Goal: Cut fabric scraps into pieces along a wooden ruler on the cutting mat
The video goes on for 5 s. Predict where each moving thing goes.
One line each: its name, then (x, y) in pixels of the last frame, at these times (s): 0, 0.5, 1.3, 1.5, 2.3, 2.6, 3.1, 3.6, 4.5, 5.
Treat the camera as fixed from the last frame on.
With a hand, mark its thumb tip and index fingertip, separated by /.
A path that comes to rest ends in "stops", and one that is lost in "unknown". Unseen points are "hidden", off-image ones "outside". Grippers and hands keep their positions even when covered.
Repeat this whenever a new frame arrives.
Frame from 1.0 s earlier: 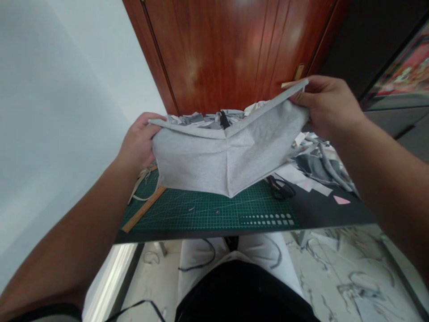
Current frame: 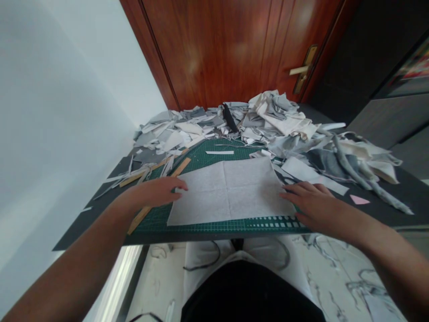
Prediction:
light gray fabric piece: (227, 191) (224, 191) (216, 143) (209, 142) (228, 190) (228, 191) (226, 188) (222, 188) (222, 190) (219, 185)
wooden ruler: (161, 190) (161, 190) (161, 190) (161, 190) (161, 190) (161, 190) (161, 191) (154, 191) (194, 196) (222, 212)
left hand: (181, 195)/(189, 191) (209, 175)/(208, 173) (162, 142)/(152, 138) (162, 166)/(158, 162) (195, 215)/(199, 190) (191, 208)/(195, 188) (168, 186)/(164, 184) (167, 176)/(164, 173) (198, 185)/(201, 179) (223, 193)/(229, 193)
right hand: (293, 210)/(274, 200) (243, 203)/(237, 194) (239, 126)/(241, 118) (258, 146)/(254, 146) (248, 216)/(244, 204) (252, 223)/(243, 219) (226, 200)/(226, 198) (219, 189)/(217, 174) (210, 217)/(210, 188) (238, 178)/(232, 175)

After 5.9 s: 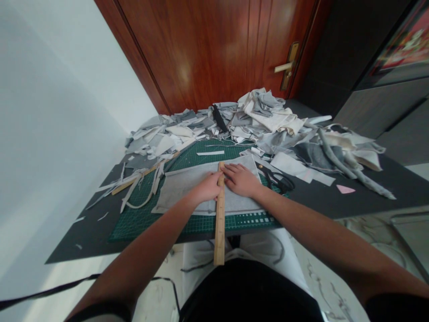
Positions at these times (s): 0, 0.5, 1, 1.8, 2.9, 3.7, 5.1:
wooden ruler: (221, 211) (219, 210) (219, 202) (218, 201) (218, 199) (219, 193) (218, 188)
left hand: (222, 187)/(225, 178) (223, 174)/(224, 163) (222, 168)/(223, 160) (222, 168)/(222, 162) (217, 167)/(220, 161) (219, 164)/(220, 159) (219, 167)/(219, 156)
right hand: (225, 180)/(221, 168) (225, 184)/(222, 169) (225, 186)/(224, 172) (226, 162)/(222, 160) (220, 160)/(222, 160) (220, 157)/(221, 157) (221, 187)/(220, 173)

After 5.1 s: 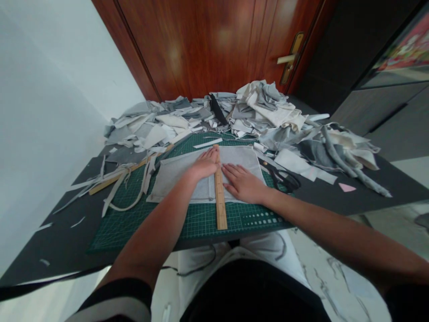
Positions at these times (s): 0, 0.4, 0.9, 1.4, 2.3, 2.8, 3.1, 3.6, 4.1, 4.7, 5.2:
wooden ruler: (219, 186) (219, 184) (219, 185) (218, 184) (223, 185) (223, 185) (223, 179) stops
left hand: (219, 163)/(218, 152) (219, 163)/(220, 153) (213, 166)/(221, 154) (210, 168)/(221, 157) (214, 172)/(222, 157) (218, 168)/(221, 155) (219, 162)/(220, 153) (225, 177)/(223, 164) (227, 196)/(225, 171) stops
right hand: (224, 186)/(222, 169) (232, 212)/(224, 203) (233, 210)/(226, 208) (231, 209)/(225, 209) (225, 208)/(226, 199) (223, 209)/(226, 204) (225, 218)/(223, 202) (228, 220)/(223, 201) (230, 224)/(224, 203) (361, 188)/(365, 180) (345, 188)/(345, 185)

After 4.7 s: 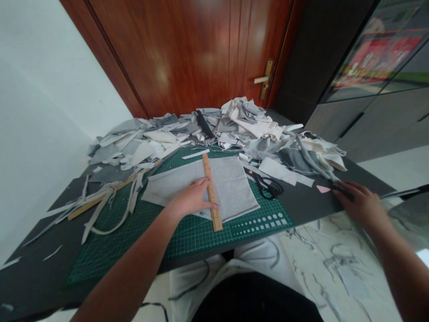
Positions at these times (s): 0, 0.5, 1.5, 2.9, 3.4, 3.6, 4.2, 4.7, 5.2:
pink triangular tailor's chalk: (323, 190) (326, 189) (215, 196) (215, 189) (216, 197) (215, 193) (213, 181) (210, 168) (208, 159)
right hand: (336, 189)/(339, 182) (323, 190)/(323, 187) (216, 201)/(211, 199) (218, 193)/(212, 191) (219, 202)/(213, 197) (218, 197)/(212, 193) (215, 184)/(209, 180) (212, 171)/(209, 169) (209, 162)/(207, 159)

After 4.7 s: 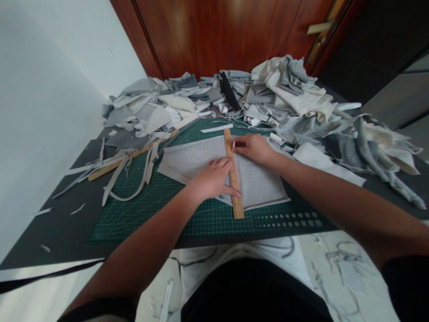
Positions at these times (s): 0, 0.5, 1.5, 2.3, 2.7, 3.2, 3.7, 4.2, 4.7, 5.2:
pink triangular tailor's chalk: (233, 146) (231, 134) (232, 136) (231, 133) (231, 136) (232, 142) (234, 143) (236, 156) (237, 162) (242, 183)
right hand: (234, 149)/(230, 146) (231, 138)/(229, 134) (232, 139)/(229, 138) (231, 138)/(229, 138) (231, 140)/(228, 139) (232, 142)/(230, 141) (234, 144)/(231, 144) (236, 159)/(232, 158) (237, 165)/(232, 163) (242, 188)/(236, 186)

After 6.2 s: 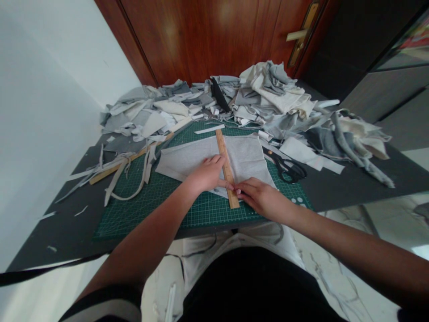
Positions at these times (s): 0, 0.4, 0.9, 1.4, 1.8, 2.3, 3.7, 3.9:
pink triangular tailor's chalk: (239, 191) (241, 203) (238, 167) (232, 168) (231, 168) (236, 183) (236, 179) (237, 180)
right hand: (238, 197)/(231, 193) (242, 207)/(235, 204) (238, 164)/(236, 163) (233, 172)/(228, 169) (233, 173)/(227, 168) (237, 188)/(230, 185) (234, 184)/(233, 181) (237, 185)/(232, 182)

